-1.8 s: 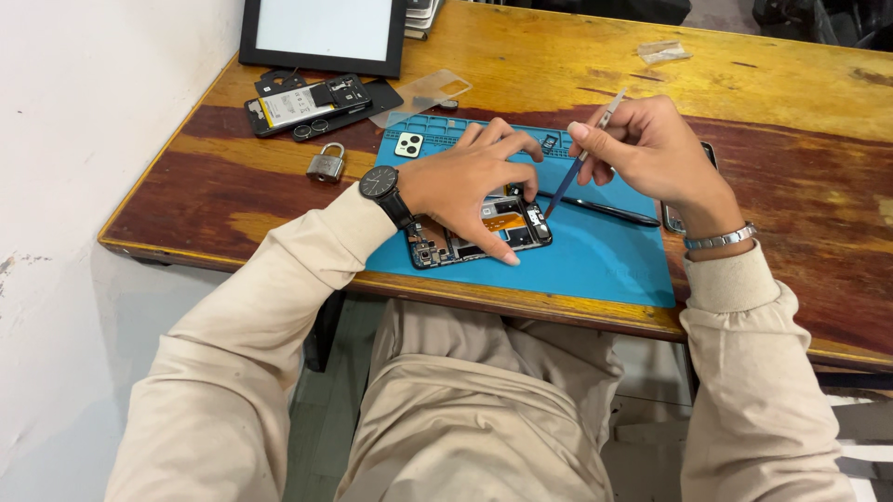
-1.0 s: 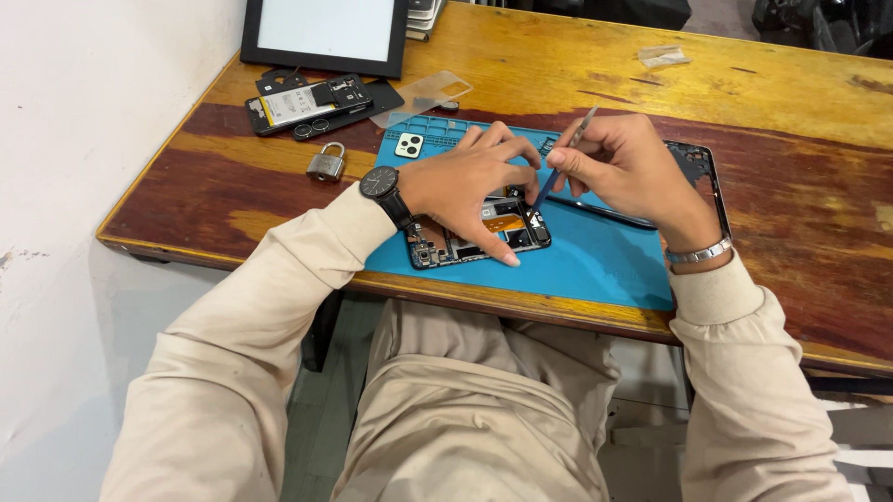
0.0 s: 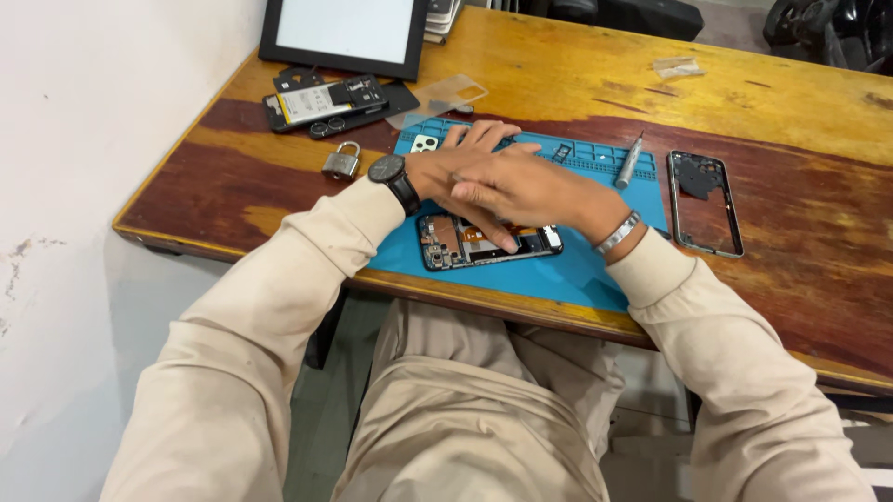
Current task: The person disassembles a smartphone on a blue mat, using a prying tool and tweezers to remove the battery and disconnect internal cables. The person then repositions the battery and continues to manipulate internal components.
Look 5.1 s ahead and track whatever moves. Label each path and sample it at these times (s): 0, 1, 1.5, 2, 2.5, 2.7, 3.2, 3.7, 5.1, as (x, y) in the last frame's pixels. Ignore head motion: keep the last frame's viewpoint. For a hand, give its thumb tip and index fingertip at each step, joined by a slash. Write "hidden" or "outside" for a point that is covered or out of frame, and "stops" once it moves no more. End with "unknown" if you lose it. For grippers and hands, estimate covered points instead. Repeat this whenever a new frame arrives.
opened smartphone chassis with orange flex cable: (490, 237) (489, 237) (487, 237) (489, 241) (479, 243) (471, 244) stops
blue and silver tweezers: hidden (526, 175) (574, 194) (602, 194) stops
black cleaning brush: (606, 218) (606, 218) (606, 218) (606, 218) (606, 220) (597, 198) (599, 221) (588, 228) (574, 221)
small black and silver speaker module: (551, 237) (569, 237) (574, 232) (599, 199) (593, 193) stops
left hand: (496, 255)/(537, 154) (501, 257)/(536, 166) (508, 266)/(536, 181) (520, 264)/(524, 210) (508, 273)/(533, 217) (497, 275)/(526, 221) (498, 278)/(524, 221) (498, 278)/(525, 220) (490, 284)/(534, 228)
right hand: (454, 198)/(469, 203) (503, 189)/(516, 193) (574, 240)/(584, 229) (586, 198)/(599, 191) (578, 216)/(576, 209) (585, 195)/(585, 194) (585, 223)/(585, 228) (583, 235)/(580, 237) (563, 231)/(600, 219)

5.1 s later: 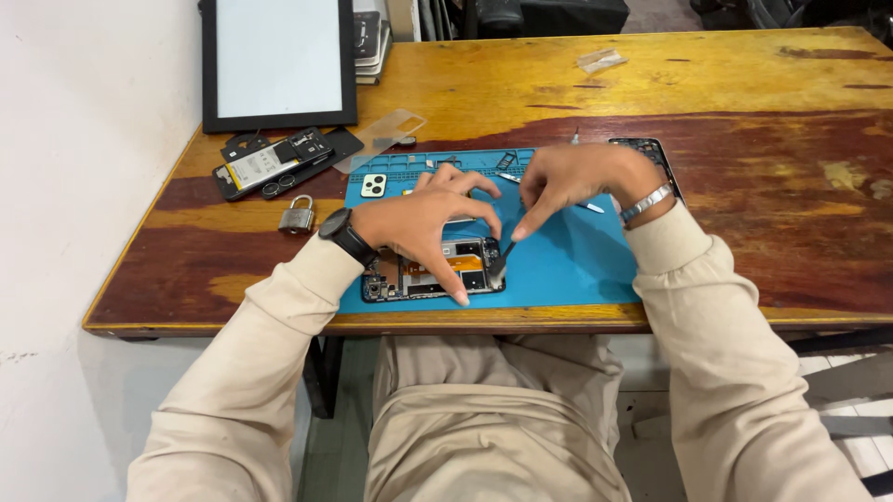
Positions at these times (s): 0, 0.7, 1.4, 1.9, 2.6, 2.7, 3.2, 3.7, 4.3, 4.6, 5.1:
black cleaning brush: (525, 229) (496, 238) (511, 231) (530, 223) (527, 224) (521, 235) (517, 229) (522, 206) (523, 216) (521, 231) (525, 230)
right hand: (521, 239)/(554, 219) (498, 247)/(517, 226) (504, 251)/(535, 229) (526, 238)/(559, 218) (526, 241)/(561, 221) (522, 246)/(557, 224) (517, 242)/(547, 222) (517, 218)/(547, 202) (516, 229)/(545, 213) (516, 242)/(547, 223) (519, 244)/(551, 224)

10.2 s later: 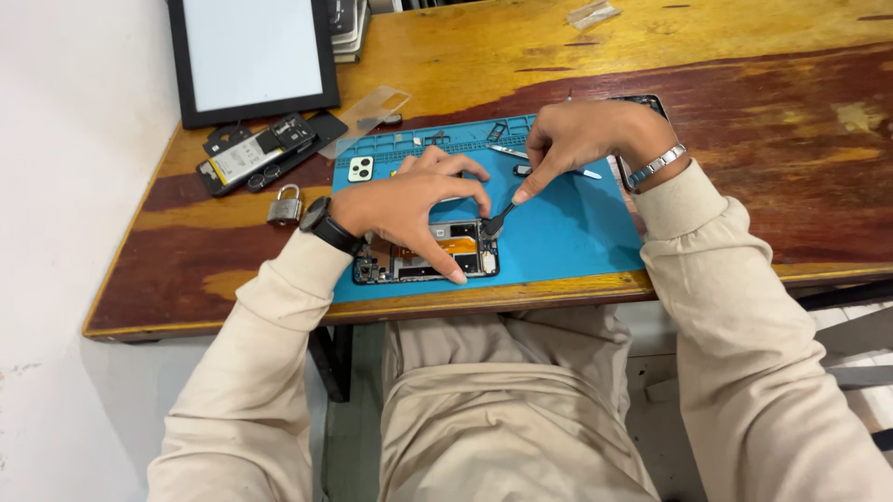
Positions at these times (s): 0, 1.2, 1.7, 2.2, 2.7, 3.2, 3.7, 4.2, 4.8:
opened smartphone chassis with orange flex cable: (426, 252) (427, 251) (429, 250) (430, 247) (428, 243) (424, 242) (423, 244) (422, 241) (427, 233)
black cleaning brush: (527, 190) (525, 203) (517, 221) (511, 193) (511, 149) (506, 152) hidden hidden hidden
left hand: (455, 287)/(482, 223) (455, 287)/(482, 222) (454, 286)/(484, 223) (458, 283)/(483, 219) (460, 274)/(470, 206) (461, 271)/(468, 199) (461, 278)/(468, 197) (460, 272)/(467, 193) (462, 193)/(457, 185)
right hand: (523, 205)/(555, 184) (520, 218)/(550, 193) (519, 234)/(553, 207) (506, 203)/(534, 182) (512, 157)/(540, 140) (503, 165)/(533, 154) (500, 188)/(499, 189) (490, 207)/(478, 196) (499, 204)/(508, 212)

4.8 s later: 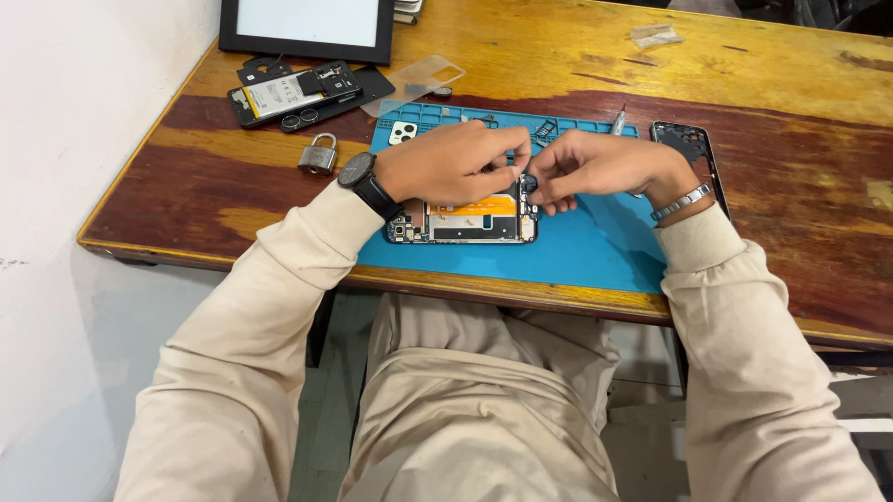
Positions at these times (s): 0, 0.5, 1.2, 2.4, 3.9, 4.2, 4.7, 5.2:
left hand: (510, 178)/(506, 168) (511, 187)/(499, 178) (510, 190)/(493, 182) (509, 194)/(491, 183) (509, 183)/(502, 169) (512, 179)/(505, 166) (513, 185)/(502, 165) (515, 174)/(501, 159)
right hand: (537, 198)/(542, 207) (539, 195)/(546, 210) (536, 193)/(546, 209) (529, 199)/(549, 210) (530, 185)/(541, 204) (531, 185)/(539, 204) (528, 182)/(533, 201) (530, 179)/(529, 194)

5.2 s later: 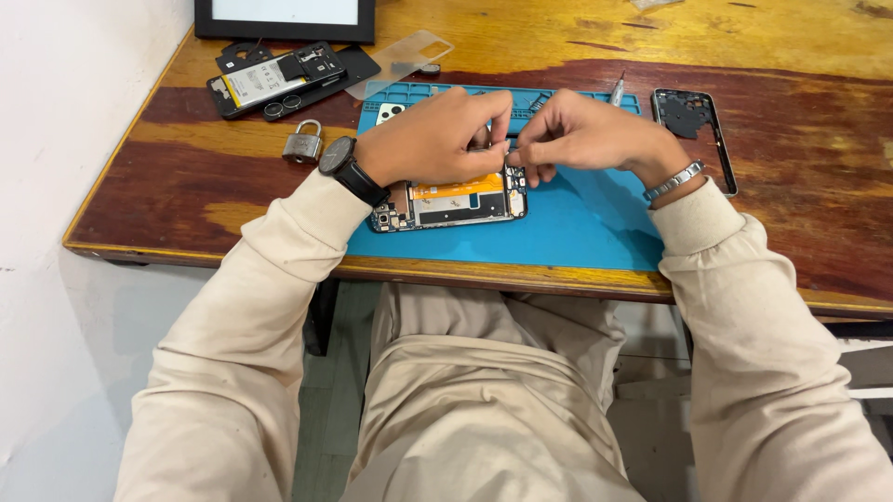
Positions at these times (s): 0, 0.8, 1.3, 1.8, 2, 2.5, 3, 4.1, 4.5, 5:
left hand: (504, 153)/(489, 139) (501, 155)/(493, 146) (498, 160)/(490, 148) (503, 154)/(498, 141) (510, 151)/(499, 139) (515, 150)/(483, 151) (513, 149)/(482, 148) (490, 167)/(487, 140) (492, 168)/(490, 136) (496, 173)/(501, 126)

